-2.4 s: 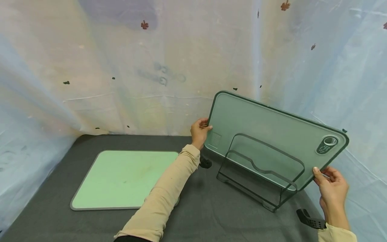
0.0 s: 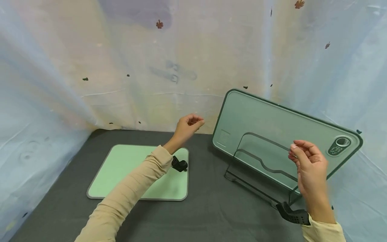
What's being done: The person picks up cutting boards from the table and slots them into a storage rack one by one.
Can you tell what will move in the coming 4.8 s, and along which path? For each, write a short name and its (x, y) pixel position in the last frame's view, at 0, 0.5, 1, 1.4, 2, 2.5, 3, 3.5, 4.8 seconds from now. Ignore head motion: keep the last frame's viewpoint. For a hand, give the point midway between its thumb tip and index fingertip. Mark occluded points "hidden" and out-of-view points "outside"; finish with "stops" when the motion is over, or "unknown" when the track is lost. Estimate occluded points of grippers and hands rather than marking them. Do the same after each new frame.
left hand: (202, 121) (184, 126) (158, 133) (136, 143) (120, 153) (109, 158) (100, 162) (100, 166) (99, 166)
right hand: (291, 144) (247, 142) (217, 145) (199, 153) (192, 161) (188, 167) (185, 172) (183, 172) (182, 173)

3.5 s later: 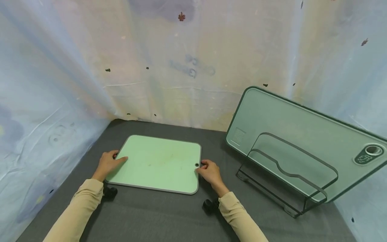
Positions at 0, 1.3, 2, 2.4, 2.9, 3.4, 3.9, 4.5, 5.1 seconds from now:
light green cutting board: (157, 163) (157, 163) (156, 161) (158, 158) (166, 154) (173, 152) (182, 147) (195, 140) hidden
left hand: (118, 155) (117, 155) (116, 152) (116, 147) (121, 141) (127, 139) (134, 134) (145, 128) unknown
right hand: (196, 166) (195, 168) (197, 165) (199, 162) (207, 159) (216, 157) (226, 155) (242, 153) unknown

